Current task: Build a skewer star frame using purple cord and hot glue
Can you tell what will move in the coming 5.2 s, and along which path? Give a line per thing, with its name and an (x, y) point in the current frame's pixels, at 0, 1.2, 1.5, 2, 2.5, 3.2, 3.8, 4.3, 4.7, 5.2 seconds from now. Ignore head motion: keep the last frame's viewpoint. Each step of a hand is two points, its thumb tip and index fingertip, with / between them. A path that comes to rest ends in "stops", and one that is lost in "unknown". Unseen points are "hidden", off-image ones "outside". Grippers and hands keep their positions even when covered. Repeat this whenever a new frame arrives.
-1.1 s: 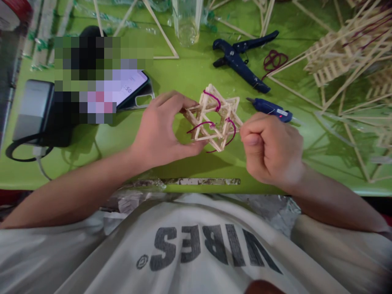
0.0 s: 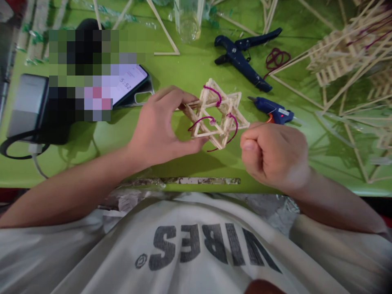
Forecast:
left hand: (201, 135)/(196, 109) (206, 138)/(198, 110) (206, 140)/(198, 110) (203, 142)/(198, 109) (209, 143)/(198, 109) (207, 137)/(197, 107) stops
right hand: (245, 141)/(243, 151) (236, 140)/(228, 148) (237, 140)/(233, 149) (227, 145)/(236, 150) (224, 145)/(239, 151) (221, 156)/(225, 140) (225, 153)/(226, 137) (229, 149)/(229, 142) (231, 148)/(228, 138) (228, 152)/(223, 137)

